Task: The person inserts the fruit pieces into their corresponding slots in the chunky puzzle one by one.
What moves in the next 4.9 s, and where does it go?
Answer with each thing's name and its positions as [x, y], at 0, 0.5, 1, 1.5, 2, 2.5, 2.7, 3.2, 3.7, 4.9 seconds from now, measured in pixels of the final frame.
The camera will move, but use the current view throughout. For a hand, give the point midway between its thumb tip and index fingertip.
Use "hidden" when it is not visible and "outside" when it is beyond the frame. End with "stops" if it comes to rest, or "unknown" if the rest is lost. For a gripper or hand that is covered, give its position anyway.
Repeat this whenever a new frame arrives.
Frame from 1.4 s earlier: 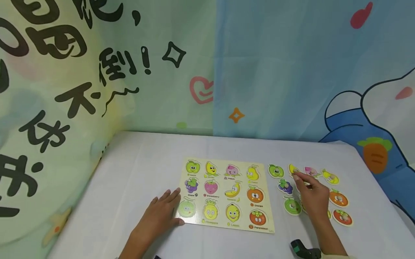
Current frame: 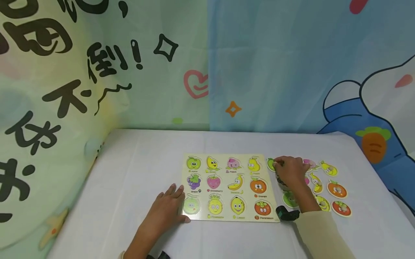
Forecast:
green apple puzzle piece: [272, 165] [263, 153] [241, 152] [213, 155] [197, 158] [193, 160] stops
right hand: [281, 160] [272, 151] [251, 151] [223, 154] [208, 156] [203, 158] [203, 158] [202, 159] [202, 159] [239, 151]

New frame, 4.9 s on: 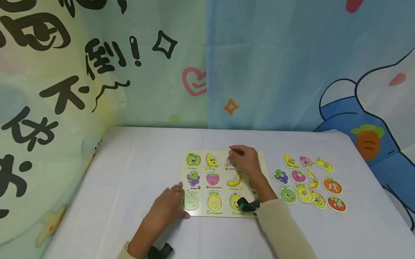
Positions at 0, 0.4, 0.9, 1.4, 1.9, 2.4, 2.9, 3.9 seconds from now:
yellow mango puzzle piece: [290, 160] [290, 160] [290, 160] [290, 160] [288, 160] [287, 160] [287, 157] [267, 142]
right hand: [238, 149] [258, 148] [290, 149] [303, 154] [294, 157] [294, 158] [295, 154] [274, 140]

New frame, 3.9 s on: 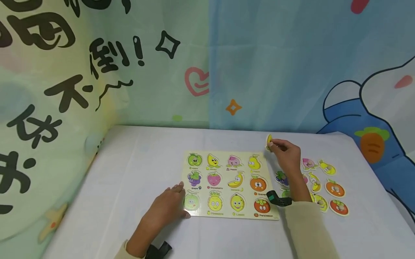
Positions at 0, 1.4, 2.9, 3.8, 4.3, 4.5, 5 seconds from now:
yellow mango puzzle piece: [269, 142] [221, 153] [212, 159] [213, 160] stops
right hand: [277, 141] [229, 153] [221, 159] [220, 159] [223, 159] [227, 158] [245, 153]

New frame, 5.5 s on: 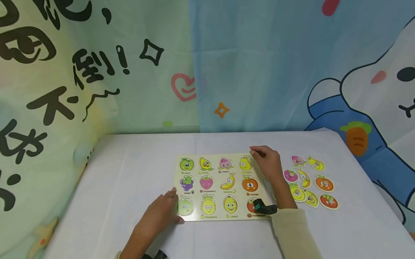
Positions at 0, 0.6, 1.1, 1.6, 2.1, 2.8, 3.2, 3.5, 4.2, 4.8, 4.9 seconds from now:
pink peach puzzle piece: [298, 161] [298, 161] [298, 161] [298, 161] [295, 159] [293, 159] [291, 158] [290, 156] [269, 154] [254, 152] [251, 153]
right hand: [257, 149] [289, 149] [314, 154] [310, 157] [303, 155] [300, 155] [300, 154] [297, 152] [275, 149] [262, 149] [258, 149]

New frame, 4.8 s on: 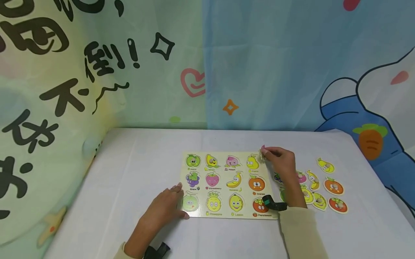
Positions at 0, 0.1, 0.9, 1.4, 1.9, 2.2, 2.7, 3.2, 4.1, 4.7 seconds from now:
pink peach puzzle piece: [263, 152] [259, 152] [236, 158] [235, 157] [232, 159] stops
right hand: [270, 148] [266, 149] [244, 154] [243, 156] [241, 158] [239, 159] [238, 159] [237, 159] [266, 150] [288, 147]

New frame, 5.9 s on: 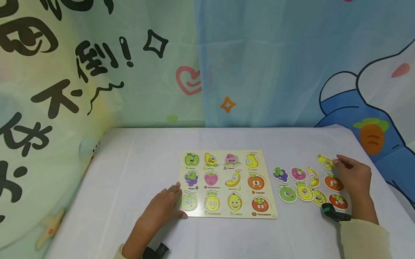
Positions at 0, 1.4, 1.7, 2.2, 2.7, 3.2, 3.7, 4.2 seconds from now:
yellow pear puzzle piece: [326, 162] [314, 159] [311, 157] [299, 154] [287, 154] [277, 156] [263, 157] [252, 158]
right hand: [341, 156] [322, 157] [318, 155] [307, 152] [295, 151] [284, 153] [271, 154] [262, 156]

